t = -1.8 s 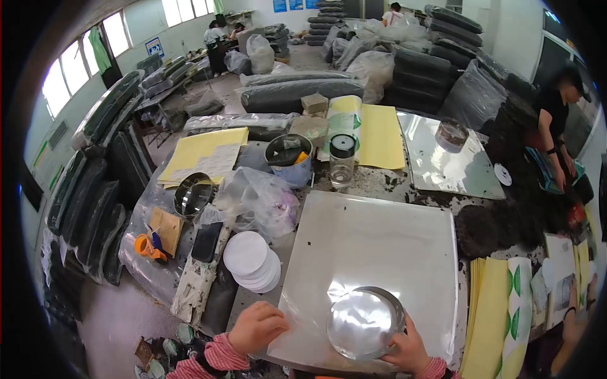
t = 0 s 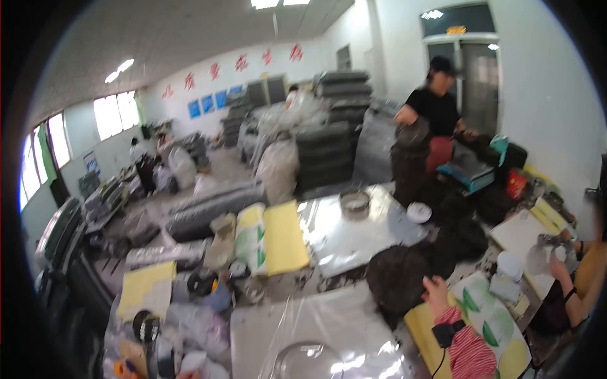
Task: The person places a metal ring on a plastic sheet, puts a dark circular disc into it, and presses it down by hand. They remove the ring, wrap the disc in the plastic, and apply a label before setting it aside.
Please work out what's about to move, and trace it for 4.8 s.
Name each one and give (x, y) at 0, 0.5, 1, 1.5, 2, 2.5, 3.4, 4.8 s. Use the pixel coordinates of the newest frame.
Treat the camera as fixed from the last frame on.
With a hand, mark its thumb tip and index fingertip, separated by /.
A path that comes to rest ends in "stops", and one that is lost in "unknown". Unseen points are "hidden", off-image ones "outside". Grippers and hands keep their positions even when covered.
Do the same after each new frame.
dark round disc: (398, 280) (299, 368) (308, 366) (309, 365) (308, 366) hidden hidden hidden
dark round disc: hidden (398, 290) (398, 290) (398, 290) (362, 287) (310, 366) (310, 372) (303, 365)
clear plastic sheet: (313, 346) (313, 346) (313, 346) (313, 346) (313, 346) (313, 346) (313, 346) (304, 359)
left hand: (204, 371)/(203, 367) outside/(288, 360) (307, 375)/(299, 353) outside/(320, 358) (288, 367)/(289, 352) (296, 371)/(295, 353) outside (311, 376)/(290, 358)
right hand: (421, 284)/(422, 284) (333, 356)/(343, 341) (317, 364)/(313, 350) (358, 332)/(362, 328) (372, 328)/(366, 314) outside/(290, 360) outside/(291, 363) (310, 352)/(304, 344)

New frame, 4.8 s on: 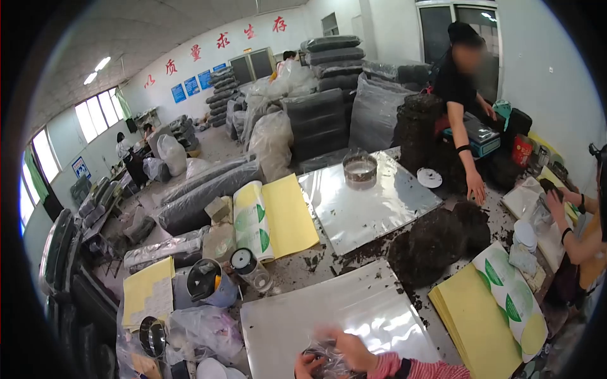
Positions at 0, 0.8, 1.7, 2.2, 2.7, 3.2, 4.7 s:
shiny metal ring: (337, 370) (337, 370) (337, 370) (337, 370) (337, 370) (337, 370) outside
dark round disc: (330, 364) (337, 370) (340, 372) (335, 373) (333, 371) (347, 373) hidden
clear plastic sheet: (329, 355) (335, 366) (338, 371) (337, 371) (338, 370) (350, 369) hidden
round green label: hidden hidden (549, 303) (336, 374) (333, 371) (339, 371) hidden
left hand: (340, 375)/(315, 358) (352, 378)/(338, 358) outside/(342, 357) outside/(350, 363) (356, 376)/(340, 353) outside/(314, 375) outside
right hand: (337, 350)/(329, 341) (352, 370)/(353, 367) (528, 311)/(536, 305) outside/(342, 364) outside/(309, 367) outside/(319, 371) outside

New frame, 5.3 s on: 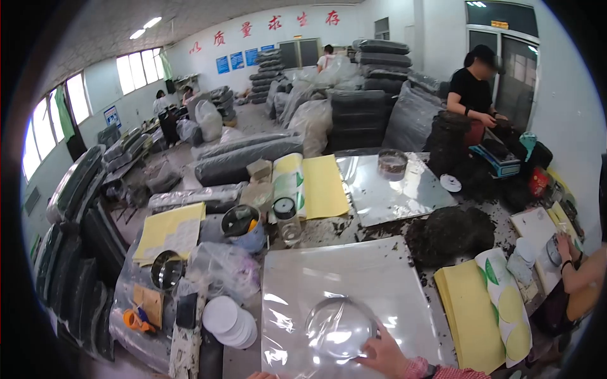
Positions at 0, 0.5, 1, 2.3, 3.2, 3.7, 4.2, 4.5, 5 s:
shiny metal ring: (343, 331) (356, 306) stops
dark round disc: (455, 232) (455, 232) hidden (346, 313) hidden hidden hidden hidden hidden
dark round disc: hidden hidden hidden (449, 225) (356, 297) (346, 307) (348, 308) (348, 310) (347, 314)
clear plastic sheet: (341, 315) (348, 297) (348, 297) (348, 297) (348, 297) (348, 297) (348, 297) (348, 297) (352, 308)

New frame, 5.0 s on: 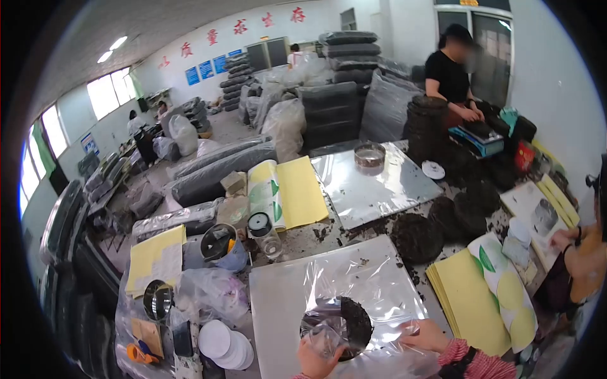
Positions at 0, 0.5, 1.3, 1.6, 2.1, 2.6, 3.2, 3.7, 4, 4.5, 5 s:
shiny metal ring: (340, 327) (340, 327) (340, 327) (340, 327) (340, 327) (340, 327) (340, 327) (338, 338) (352, 359) (392, 339) (362, 338)
dark round disc: (337, 328) (337, 323) (335, 330) (340, 331) (353, 309) (346, 334) (341, 328) (338, 337) (340, 333) (289, 329) hidden
clear plastic sheet: (343, 317) (329, 309) (343, 328) (341, 335) (346, 313) (343, 335) (341, 330) (338, 337) (340, 333) (289, 329) hidden
round green label: hidden hidden hidden hidden (496, 256) (403, 302) (336, 330) (340, 338) (340, 334) hidden hidden
left hand: (344, 348)/(333, 335) (341, 344)/(320, 318) (340, 340)/(334, 323) (356, 349)/(344, 322) (358, 350)/(345, 320) (359, 349)/(347, 320) (323, 336)/(323, 315) (364, 346)/(354, 323) outside/(371, 376) (271, 350)/(271, 340) outside
right hand: (405, 332)/(409, 318) (336, 342)/(333, 320) (343, 346)/(343, 337) (352, 342)/(351, 337) (480, 273)/(484, 262) (397, 337)/(400, 319) (332, 346)/(328, 316) (335, 317)/(335, 309) (381, 356)/(376, 348) (418, 327)/(420, 324) (388, 337)/(393, 317)

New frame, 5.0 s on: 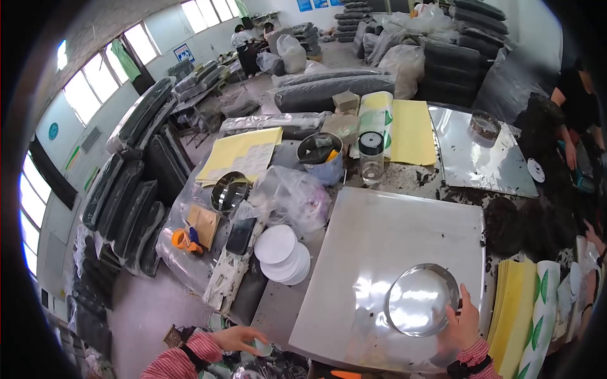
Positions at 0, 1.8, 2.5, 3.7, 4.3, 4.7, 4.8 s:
shiny metal ring: (423, 299) (407, 278) stops
dark round disc: (504, 227) (504, 227) (502, 223) (405, 275) (412, 271) hidden hidden
dark round disc: (532, 223) (532, 223) (532, 223) (532, 223) (497, 200) (408, 277) (408, 277)
white paper circle: (275, 244) hidden (355, 253) hidden hidden hidden hidden

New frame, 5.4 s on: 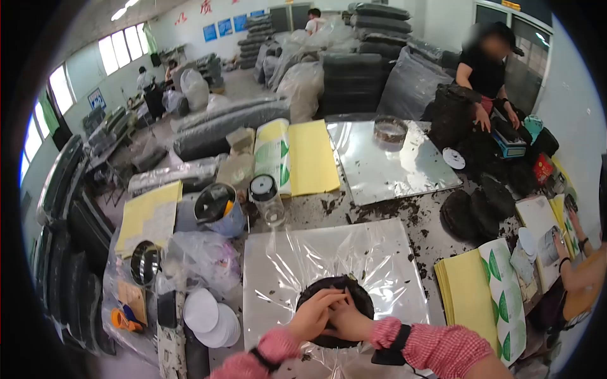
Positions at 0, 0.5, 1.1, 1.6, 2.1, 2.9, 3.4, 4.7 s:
shiny metal ring: (336, 316) (336, 316) (336, 316) (336, 316) (336, 316) (336, 316) (336, 316) (387, 320)
dark round disc: (335, 311) (333, 317) (335, 314) (340, 313) (340, 315) (350, 318) (337, 321) (331, 317)
clear plastic sheet: (334, 298) (335, 301) (343, 296) (335, 302) (336, 319) (338, 315) (334, 320) (331, 317)
round green label: hidden hidden hidden hidden hidden (520, 337) (552, 269) (332, 317)
left hand: (330, 313)/(340, 295) outside (335, 327)/(323, 320) (344, 326)/(327, 299) (342, 328)/(334, 300) (355, 333)/(344, 302) (354, 332)/(347, 307) (358, 349)/(353, 333)
right hand: (320, 329)/(316, 309) (332, 325)/(329, 298) (387, 315)/(391, 299) (350, 324)/(345, 311) (339, 318)/(332, 309) (506, 351)/(509, 348) (530, 284)/(542, 272) (351, 325)/(349, 301)

